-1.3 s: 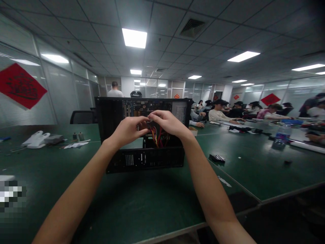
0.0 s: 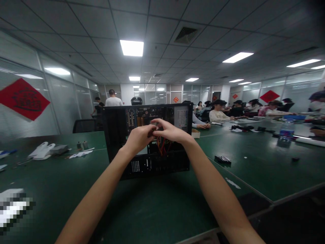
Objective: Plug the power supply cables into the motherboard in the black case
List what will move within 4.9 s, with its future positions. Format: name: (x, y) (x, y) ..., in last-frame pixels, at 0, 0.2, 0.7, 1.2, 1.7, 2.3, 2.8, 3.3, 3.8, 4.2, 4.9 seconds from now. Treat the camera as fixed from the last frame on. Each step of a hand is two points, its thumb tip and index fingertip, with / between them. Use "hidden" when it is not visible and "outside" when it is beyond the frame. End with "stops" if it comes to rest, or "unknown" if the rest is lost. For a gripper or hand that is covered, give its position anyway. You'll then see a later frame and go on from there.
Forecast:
multicolored power supply cable bundle: (160, 141) (161, 140) (158, 137) (154, 143) (155, 145) (156, 147) (156, 148) (154, 145) stops
left hand: (155, 136)/(157, 130) (154, 133)/(157, 127) (150, 132)/(153, 127) (149, 137)/(153, 135) (152, 140)/(151, 142) stops
right hand: (154, 134)/(150, 122) (154, 130)/(151, 119) (155, 124)/(153, 123) (157, 136)/(154, 136) (162, 142)/(162, 142) (162, 144)/(162, 144) (161, 145)/(162, 145) (159, 141)/(159, 141) (156, 141)/(155, 139) stops

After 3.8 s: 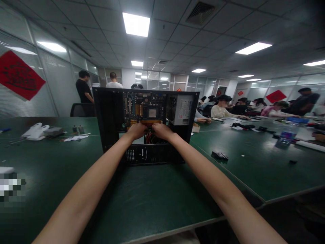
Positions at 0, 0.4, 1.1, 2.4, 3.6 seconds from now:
right hand: (153, 131)/(152, 129) (153, 131)/(153, 130) (153, 131)/(152, 129) (156, 131)/(155, 132) (165, 145)/(169, 145)

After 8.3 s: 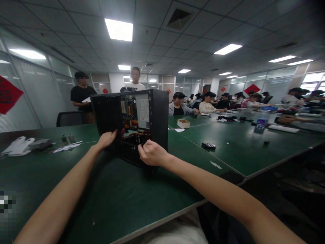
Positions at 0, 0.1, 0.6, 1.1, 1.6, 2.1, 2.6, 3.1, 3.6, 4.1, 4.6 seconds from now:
multicolored power supply cable bundle: (135, 135) (135, 135) (135, 135) (135, 135) (135, 135) (143, 133) (140, 126) (146, 135) (147, 132) (142, 130) (142, 130)
left hand: (117, 131)/(115, 137) (120, 131)/(116, 138) (132, 140)/(127, 140) (131, 148)/(131, 145) (133, 146)/(129, 146) (127, 143)/(129, 141) (138, 135)/(132, 133) (143, 142)/(142, 139) (149, 147)/(152, 126) (146, 140)/(153, 127) (145, 140)/(150, 129)
right hand: (140, 153)/(142, 150) (146, 148)/(149, 147) (159, 137)/(162, 137) (161, 138)/(166, 138) (161, 140)/(167, 140) (161, 140)/(167, 139) (159, 140)/(164, 139) (152, 144)/(150, 130) (152, 138)/(152, 139) (150, 140)/(152, 142) (150, 141)/(149, 142)

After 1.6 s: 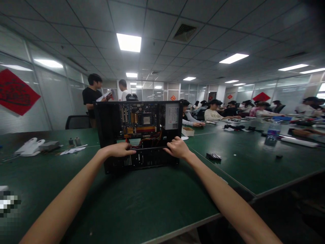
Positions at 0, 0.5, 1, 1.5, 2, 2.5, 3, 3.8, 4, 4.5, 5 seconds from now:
multicolored power supply cable bundle: (146, 141) (145, 142) (145, 139) (149, 146) (153, 144) (151, 143) (150, 144) (150, 144) (150, 145) (150, 145) (147, 142)
left hand: (136, 152)/(132, 153) (130, 149)/(132, 147) (141, 142)/(136, 139) (146, 150)/(145, 146) (152, 155)/(155, 134) (148, 148)/(156, 134) (147, 147)/(153, 136) (143, 144)/(147, 136) (143, 143)/(148, 133) (144, 144)/(148, 132) (142, 137)/(141, 135)
right hand: (164, 148)/(170, 148) (164, 148)/(170, 147) (162, 148)/(167, 147) (155, 152)/(153, 138) (155, 146)/(155, 146) (153, 148)/(154, 150) (152, 149)/(151, 150) (154, 149)/(151, 149) (154, 149)/(150, 149) (154, 143)/(145, 139) (150, 134)/(147, 133)

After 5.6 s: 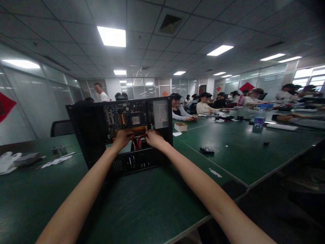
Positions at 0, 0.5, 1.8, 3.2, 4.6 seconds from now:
right hand: (146, 137)/(146, 137) (146, 140)/(147, 140) (145, 141)/(147, 140) (140, 139)/(139, 139) (142, 137)/(142, 137)

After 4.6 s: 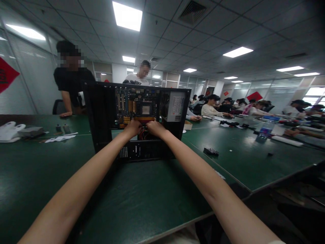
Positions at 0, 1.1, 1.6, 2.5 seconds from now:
left hand: (142, 128)/(142, 129) (141, 128)/(141, 130) (141, 128)/(142, 130) (144, 137)/(140, 141)
right hand: (149, 128)/(148, 128) (151, 129)/(148, 130) (151, 129)/(149, 130) (157, 136)/(160, 137)

